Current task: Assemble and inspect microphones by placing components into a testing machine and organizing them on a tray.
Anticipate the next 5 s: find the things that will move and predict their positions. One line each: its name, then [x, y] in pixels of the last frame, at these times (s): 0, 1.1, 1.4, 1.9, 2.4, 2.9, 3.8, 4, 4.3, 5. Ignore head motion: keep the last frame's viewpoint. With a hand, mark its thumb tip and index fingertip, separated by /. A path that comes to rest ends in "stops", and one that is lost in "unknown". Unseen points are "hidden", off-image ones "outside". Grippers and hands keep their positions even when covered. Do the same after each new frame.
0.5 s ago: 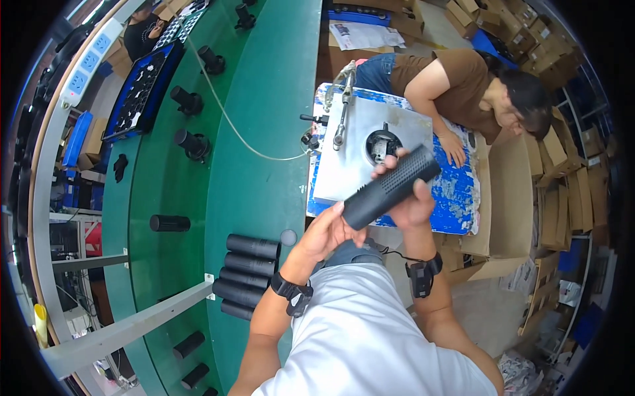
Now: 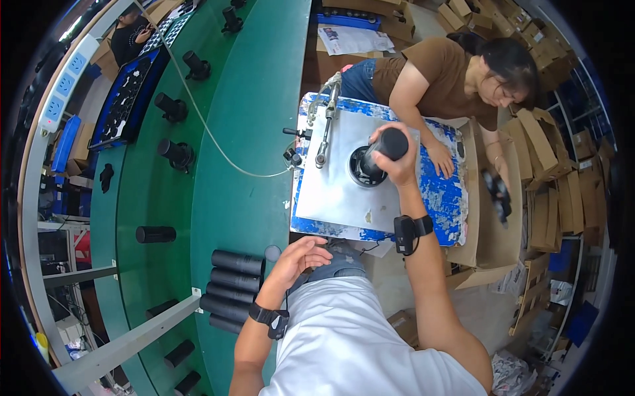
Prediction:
black cylindrical microphone body: [383, 153] [380, 160] [382, 160] [383, 162] [391, 151] [345, 120] [318, 218] [331, 222] [317, 224] [304, 220]
black shock mount ring: [366, 166] [366, 166] [366, 166] [366, 166] [373, 150] [325, 140] [307, 236] [315, 242] [304, 247] [295, 247]
left hand: [311, 241]/[324, 243] [311, 217]/[321, 218] [288, 162]/[295, 162] [286, 134]/[281, 137] [289, 136]/[285, 133] [291, 168]/[286, 143] [320, 288]/[254, 258] [310, 295]/[269, 271] [298, 299]/[303, 296] [293, 298]/[309, 303]
right hand: [379, 155]/[385, 131] [362, 158]/[372, 141] [367, 163]/[371, 142] [368, 160]/[374, 141] [387, 130]/[390, 107] [379, 62]/[345, 56] [350, 150]/[311, 140] [371, 156]/[326, 141] [357, 161]/[311, 153] [324, 150]/[279, 156]

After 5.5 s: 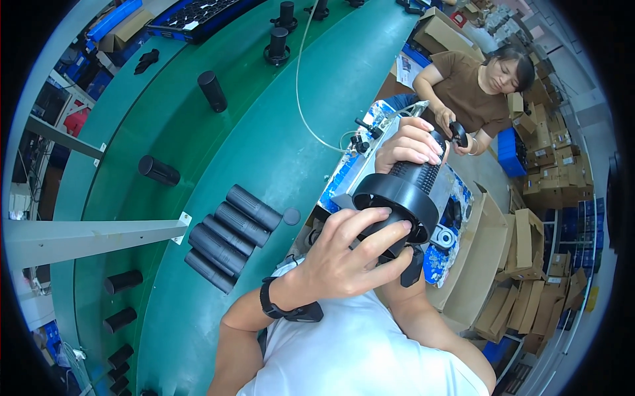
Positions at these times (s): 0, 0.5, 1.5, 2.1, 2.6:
black cylindrical microphone body: [405, 190] [315, 165] [186, 118] [200, 105] [200, 105]
black shock mount ring: [396, 205] [284, 158] [196, 127] [209, 111] hidden
black cylindrical microphone body: [211, 91] [211, 91] [211, 91] [211, 91] [237, 77]
left hand: [376, 250]/[409, 255] [321, 178]/[303, 138] [191, 108]/[171, 111] [244, 88]/[233, 77] [241, 83]/[231, 59]
right hand: [452, 148]/[433, 132] [307, 175]/[319, 140] [398, 239]/[387, 238] [401, 238]/[392, 241] [396, 242]/[389, 243]

